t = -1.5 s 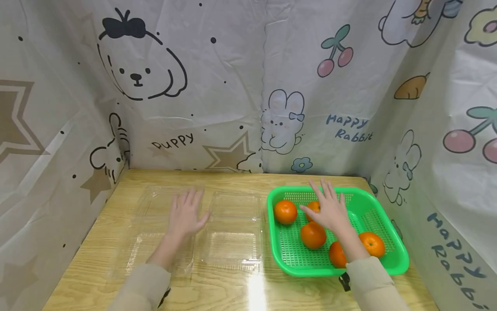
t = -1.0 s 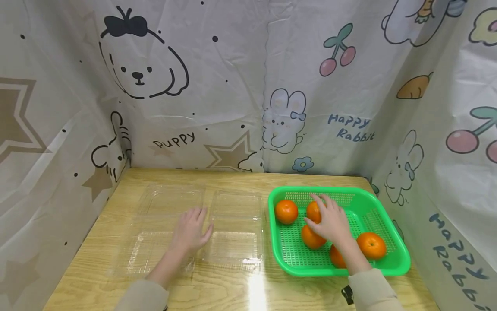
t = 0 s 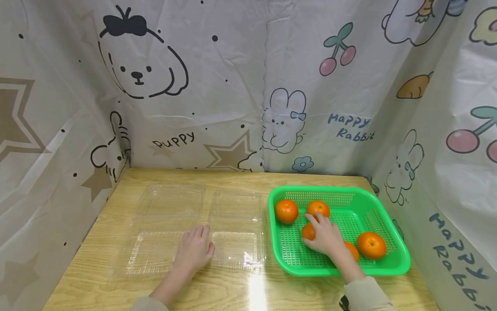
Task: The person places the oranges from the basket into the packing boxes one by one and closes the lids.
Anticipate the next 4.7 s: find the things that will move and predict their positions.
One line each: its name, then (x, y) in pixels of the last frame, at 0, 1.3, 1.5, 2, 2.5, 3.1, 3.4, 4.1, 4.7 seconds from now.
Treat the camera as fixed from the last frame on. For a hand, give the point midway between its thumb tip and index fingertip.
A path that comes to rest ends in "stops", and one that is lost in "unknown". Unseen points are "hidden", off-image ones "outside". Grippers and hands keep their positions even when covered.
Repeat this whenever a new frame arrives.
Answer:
orange: (313, 235) (312, 235) (312, 235) (312, 234) (312, 233) (310, 224) (306, 218) (280, 210) (258, 217)

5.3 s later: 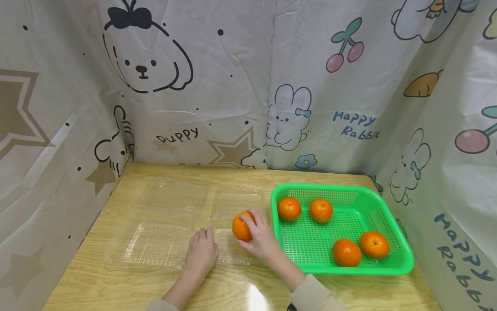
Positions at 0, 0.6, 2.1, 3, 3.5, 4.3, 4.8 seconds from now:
orange: (244, 226) (235, 231) (225, 235) (229, 236) (232, 237) stops
right hand: (235, 226) (226, 231) (214, 234) (218, 236) (221, 234) (247, 214) (277, 207)

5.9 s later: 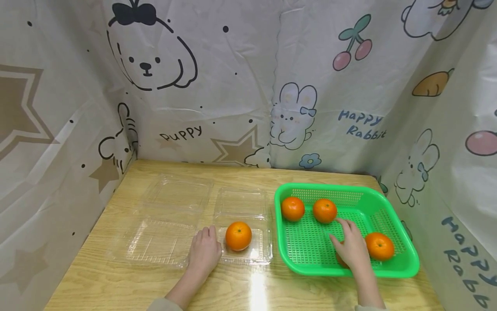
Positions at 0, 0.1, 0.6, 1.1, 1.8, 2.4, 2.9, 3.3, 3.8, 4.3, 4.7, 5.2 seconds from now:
orange: (349, 255) (349, 255) (349, 255) (349, 253) (348, 252) (346, 247) (338, 240) (326, 231) (310, 226) (297, 224) (287, 224) (274, 225)
right hand: (325, 224) (328, 226) (335, 238) (333, 243) (333, 244) (333, 241) (327, 233) (315, 226) (298, 222) (286, 220) (276, 220) (264, 222)

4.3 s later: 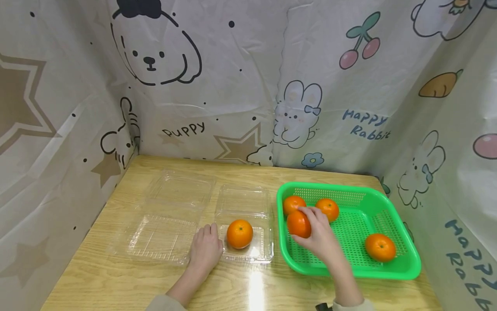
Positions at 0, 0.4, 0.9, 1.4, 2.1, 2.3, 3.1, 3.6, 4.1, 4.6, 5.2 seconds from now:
orange: (300, 224) (290, 224) (277, 224) (267, 227) (260, 234) (260, 234) (255, 237) stops
right hand: (288, 220) (278, 219) (266, 221) (256, 225) (249, 231) (249, 232) (245, 235) (243, 235) (243, 236) (243, 235) (242, 224)

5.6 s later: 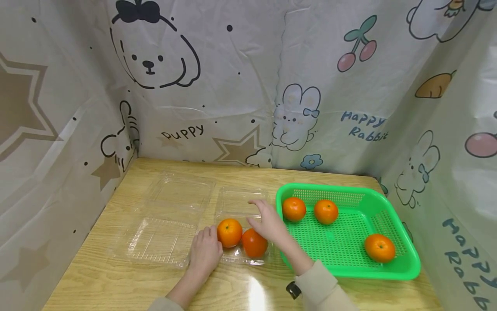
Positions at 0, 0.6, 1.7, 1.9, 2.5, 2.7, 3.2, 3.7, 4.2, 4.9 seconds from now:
right hand: (243, 207) (246, 190) (254, 184) (255, 186) (254, 193) (254, 193) (254, 191) (255, 185) (259, 177) (262, 173)

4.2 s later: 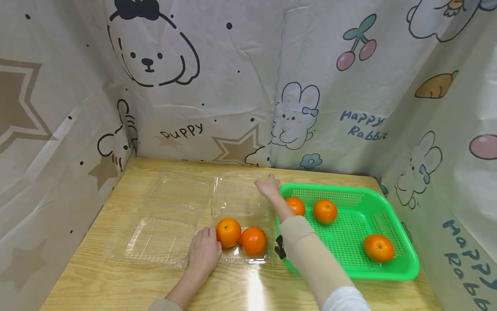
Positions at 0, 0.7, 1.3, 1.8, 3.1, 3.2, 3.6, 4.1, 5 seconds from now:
clear plastic clamshell box: (241, 221) (242, 220) (241, 221) (241, 224) (240, 237) stops
left hand: (212, 232) (212, 233) (212, 233) (212, 233) (209, 231) (208, 230) (202, 228) (204, 231) (205, 240)
right hand: (258, 177) (262, 173) (263, 176) (263, 183) (263, 218) (263, 219) (262, 227) (260, 234) (264, 242)

